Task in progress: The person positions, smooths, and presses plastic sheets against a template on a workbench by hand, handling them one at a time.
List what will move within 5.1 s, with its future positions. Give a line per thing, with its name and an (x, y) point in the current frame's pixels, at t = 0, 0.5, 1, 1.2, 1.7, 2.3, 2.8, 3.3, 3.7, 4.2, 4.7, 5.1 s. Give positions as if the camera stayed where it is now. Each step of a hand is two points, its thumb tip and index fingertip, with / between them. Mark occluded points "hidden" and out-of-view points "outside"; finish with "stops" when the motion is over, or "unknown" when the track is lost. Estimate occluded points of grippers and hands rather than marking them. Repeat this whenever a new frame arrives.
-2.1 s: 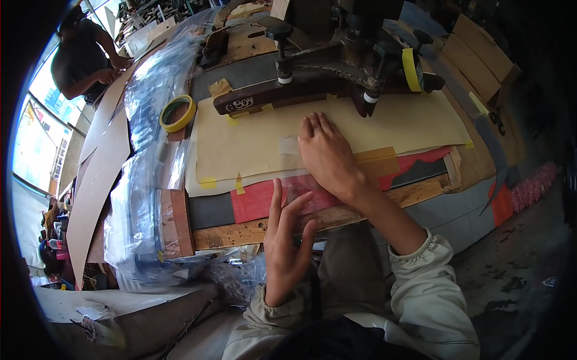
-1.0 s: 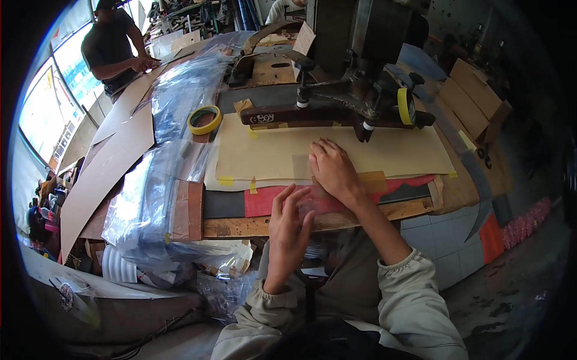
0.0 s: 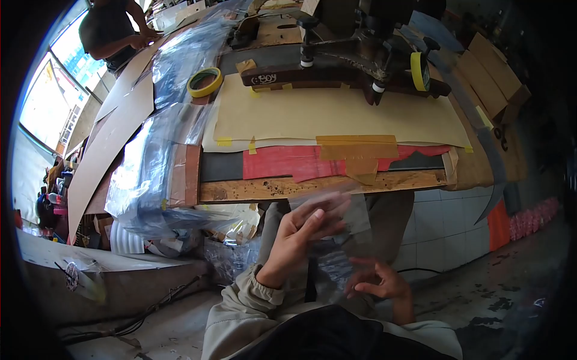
clear plastic strip: (335, 241) (342, 194) (362, 157) (364, 149) (361, 151) (354, 157) (351, 157) (348, 159) (344, 162) (344, 152) (341, 156) (338, 155)
left hand: (323, 211)/(335, 192) (330, 157)/(349, 146) (348, 164)/(354, 134) (341, 163)/(347, 132) (330, 159)/(339, 138) (327, 155)/(336, 146) (327, 155)/(333, 149) (312, 144)/(332, 140) (290, 128)/(321, 122) (297, 132)/(330, 124) (287, 139)/(324, 125) (303, 143)/(319, 124)
right hand: (356, 290)/(348, 258) (360, 267)/(348, 240) (395, 154)/(381, 151) (399, 145)/(384, 145) (399, 143)/(379, 147) (385, 152)/(376, 141) (372, 151)/(377, 122) (378, 151)/(374, 139) (378, 167)/(372, 164) (378, 131)/(388, 112) (372, 136)/(378, 118) (370, 140)/(384, 111)

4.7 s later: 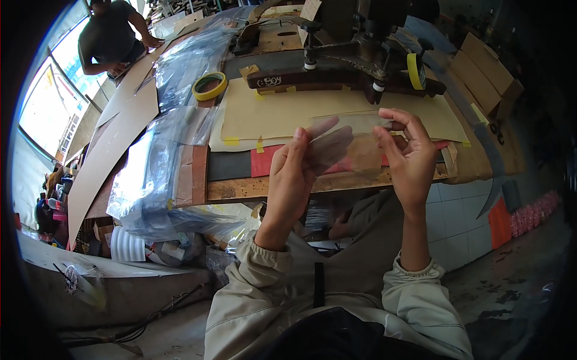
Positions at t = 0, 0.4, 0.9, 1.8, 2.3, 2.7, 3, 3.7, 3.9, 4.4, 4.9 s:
clear plastic strip: (349, 147) (346, 145) (279, 145) (300, 162) (295, 155) (312, 152) (311, 150) (293, 137) (229, 163) (140, 115) (137, 129)
left hand: (300, 130)/(332, 119) (314, 134)/(327, 118) (188, 102)/(199, 77) (110, 171)/(107, 164) (107, 182)/(103, 175) (105, 186)/(101, 180) (101, 191)/(98, 186) (82, 255)/(77, 245) (79, 305)/(73, 298) (109, 293)/(107, 282) (115, 263)/(117, 246)
right hand: (377, 128)/(382, 111) (376, 130)/(387, 104) (314, 231)/(308, 226) (445, 157)/(447, 158) (431, 152)/(437, 139) (451, 156)/(458, 144) (451, 153)/(456, 148) (471, 115)/(473, 115) (371, 54)/(369, 51) outside (151, 108)/(154, 100)

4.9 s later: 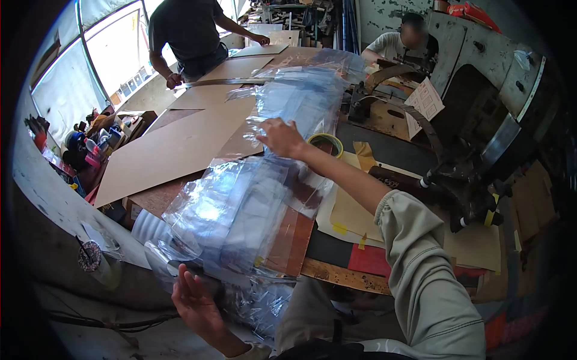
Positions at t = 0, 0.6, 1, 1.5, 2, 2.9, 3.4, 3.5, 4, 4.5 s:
clear plastic strip: (252, 175) (262, 170) (290, 170) hidden hidden hidden hidden hidden hidden hidden
left hand: (169, 287)/(177, 272) (170, 279)/(178, 268) (253, 313)/(267, 321) (349, 258)/(346, 258) (330, 260)/(330, 253) (325, 264)/(319, 256) (325, 265)/(320, 256) (329, 264)/(324, 258) (341, 267)/(340, 263) (342, 270)/(342, 265)
right hand: (255, 139)/(259, 129) (257, 137)/(273, 127) (313, 228)/(311, 204) (496, 298)/(498, 292) (509, 266)/(515, 267) (512, 268)/(518, 271) stops

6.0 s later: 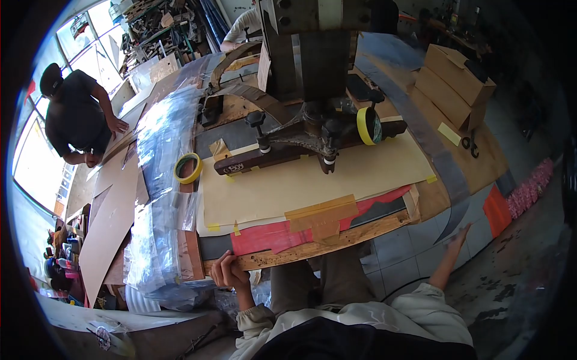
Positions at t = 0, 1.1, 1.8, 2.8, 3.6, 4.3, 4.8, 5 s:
translucent bluish plastic strip: (431, 144) (440, 159) (476, 221) (373, 290) (346, 306) (316, 260) (316, 252) (318, 251)
left hand: (231, 260)/(232, 256) (230, 259)/(233, 255) (229, 257)/(231, 253) (352, 313)/(367, 307) (310, 308)/(320, 295) (304, 276)/(311, 271) (304, 267)/(315, 272) (306, 271)/(316, 275)
right hand: (470, 223)/(462, 228) (472, 227)/(465, 213) (524, 317)/(525, 317) outside (397, 346)/(381, 342) (298, 301)/(299, 282) (299, 224)/(301, 198) (300, 212)/(301, 188)

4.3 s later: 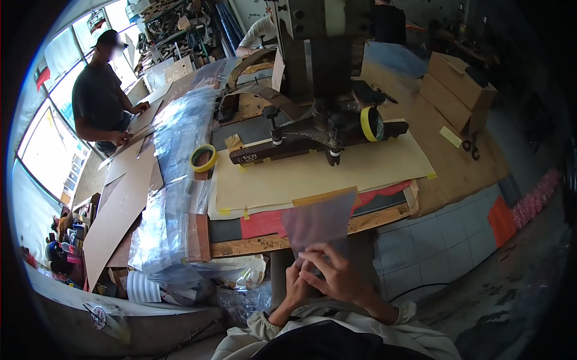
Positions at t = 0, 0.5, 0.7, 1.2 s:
translucent bluish plastic strip: (320, 247) (319, 244) (318, 241) (309, 237)
left hand: (307, 260)/(315, 257) (308, 252)/(318, 259) (310, 256)/(319, 262) (292, 202)/(288, 183)
right hand: (301, 279)/(303, 261) (305, 211)/(308, 186) (306, 200)/(309, 178) (310, 197)/(308, 179)

